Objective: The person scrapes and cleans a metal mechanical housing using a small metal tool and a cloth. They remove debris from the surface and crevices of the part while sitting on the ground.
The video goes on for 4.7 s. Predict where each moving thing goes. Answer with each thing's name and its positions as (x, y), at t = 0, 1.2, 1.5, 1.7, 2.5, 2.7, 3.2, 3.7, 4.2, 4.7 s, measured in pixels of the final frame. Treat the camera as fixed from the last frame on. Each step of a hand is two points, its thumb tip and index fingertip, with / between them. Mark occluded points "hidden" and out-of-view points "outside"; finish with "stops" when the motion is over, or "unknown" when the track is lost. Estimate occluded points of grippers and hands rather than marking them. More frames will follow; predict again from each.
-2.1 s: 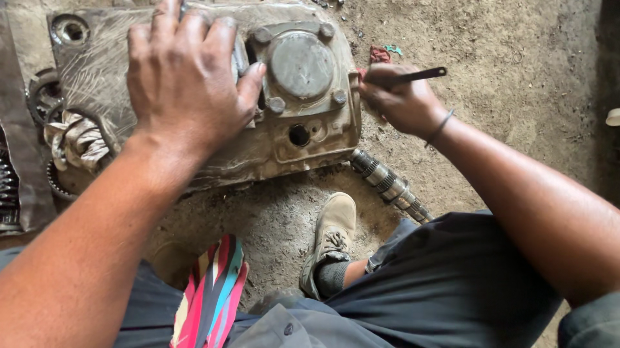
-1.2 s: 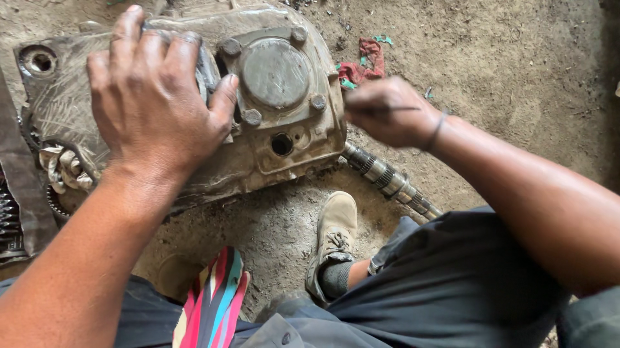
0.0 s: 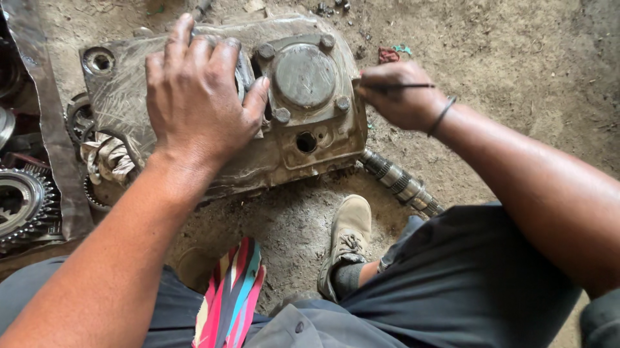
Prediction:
thin dark hacksaw blade: (394, 86) (401, 125) (390, 85) (399, 117) (395, 100) (403, 82) (419, 53) (386, 105) (383, 137) (366, 108)
left hand: (263, 80)/(227, 50) (261, 81)/(222, 52) (260, 79)/(222, 50) (261, 79)/(220, 53) (253, 83)/(215, 48) (257, 89)/(225, 52) (364, 107)/(357, 118) (364, 85)/(359, 75) (353, 66)/(339, 38) (346, 62)/(334, 36)
right hand: (359, 90)/(370, 101) (364, 128)/(382, 134) (354, 89)/(365, 100) (361, 116)/(381, 127) (364, 127)/(358, 121) (365, 108)/(366, 105) (377, 104)/(365, 115) (397, 105)/(390, 101) (399, 154)/(385, 132) (377, 120)/(363, 105)

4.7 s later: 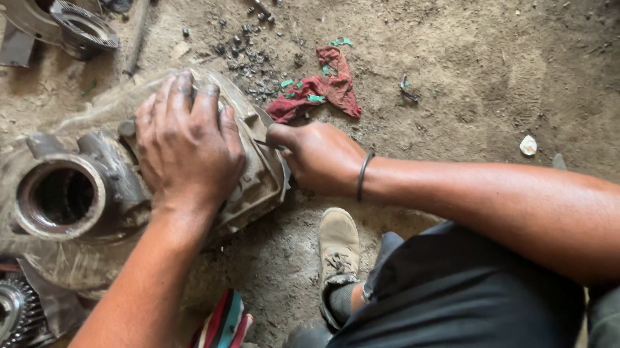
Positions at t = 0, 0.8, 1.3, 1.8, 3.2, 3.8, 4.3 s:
thin dark hacksaw blade: (269, 145) (285, 163) (256, 118) (258, 121) (254, 117) (257, 122) (259, 108)
left hand: (225, 109)/(206, 86) (219, 109)/(202, 86) (215, 111)/(200, 93) (213, 111)/(200, 100) (210, 113)/(196, 95) stops
right hand: (285, 154)/(266, 142) (299, 168)/(280, 164) (267, 114)/(272, 112) (265, 128)/(266, 130) (264, 126)/(273, 123) (259, 122)/(256, 130) (264, 106)/(270, 110)

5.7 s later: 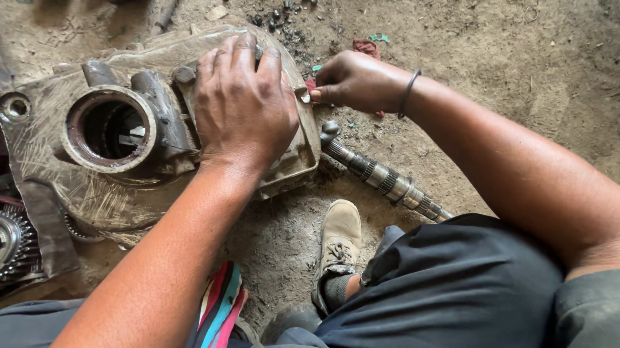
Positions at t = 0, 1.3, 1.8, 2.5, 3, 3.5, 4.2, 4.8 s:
thin dark hacksaw blade: (306, 97) (302, 90) (307, 91) (301, 92) (293, 97) (300, 95) (292, 89) (304, 110)
right hand: (319, 95)/(321, 98) (306, 98)/(324, 101) (311, 102)/(315, 95) (303, 99)/(318, 100) (297, 101)/(308, 100) (300, 101)/(323, 105) (294, 89)/(309, 94) (322, 134)/(327, 130)

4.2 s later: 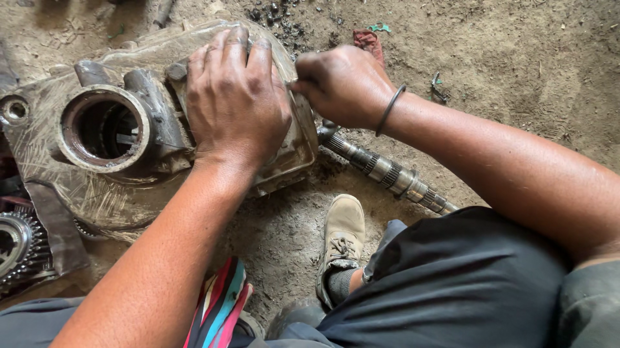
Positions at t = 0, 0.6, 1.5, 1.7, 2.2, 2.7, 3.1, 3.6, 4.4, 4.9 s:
thin dark hacksaw blade: (290, 84) (303, 106) (319, 134) (315, 122) (306, 91) (310, 110) (314, 125) hidden hidden (315, 118)
right hand: (292, 84)/(307, 89) (321, 129)/(327, 126) (324, 138)/(318, 137) (321, 134)/(317, 127) (310, 90)/(311, 90) (321, 131)/(313, 124) (320, 142)/(323, 139) (320, 132)/(325, 129) (334, 120)/(331, 117) (326, 126)/(326, 129)

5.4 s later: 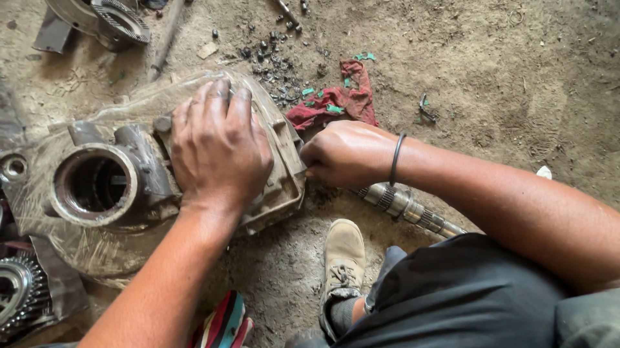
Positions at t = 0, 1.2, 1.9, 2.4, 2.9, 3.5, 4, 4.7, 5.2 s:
thin dark hacksaw blade: (301, 169) hidden hidden (285, 123) (291, 135) (286, 121) (295, 138) (281, 125) (285, 131)
right hand: (311, 170)/(313, 168) (308, 150)/(322, 158) (306, 135)/(315, 141) (299, 117)/(301, 115) (298, 142)/(294, 136) (299, 121)/(312, 121) (296, 137)/(303, 142) (297, 116)/(302, 124) (288, 131)/(296, 132)

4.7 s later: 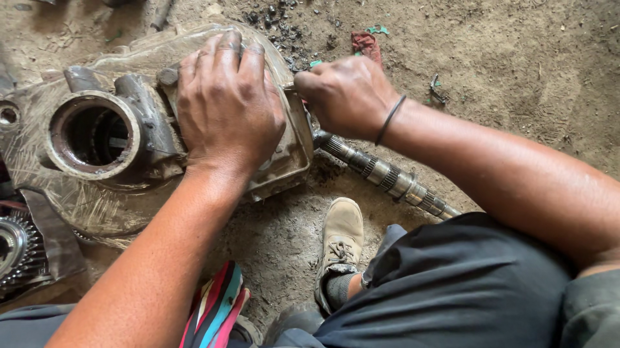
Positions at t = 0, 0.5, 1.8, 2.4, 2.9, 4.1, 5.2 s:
thin dark hacksaw blade: (291, 89) (296, 95) (289, 71) (282, 59) (293, 77) (287, 73) (286, 70)
right hand: (309, 80)/(312, 90) (299, 95)/(307, 98) (305, 70)/(310, 69) (303, 50)/(309, 58) (312, 71)/(311, 74) (298, 75)/(308, 79) (297, 79)/(304, 78)

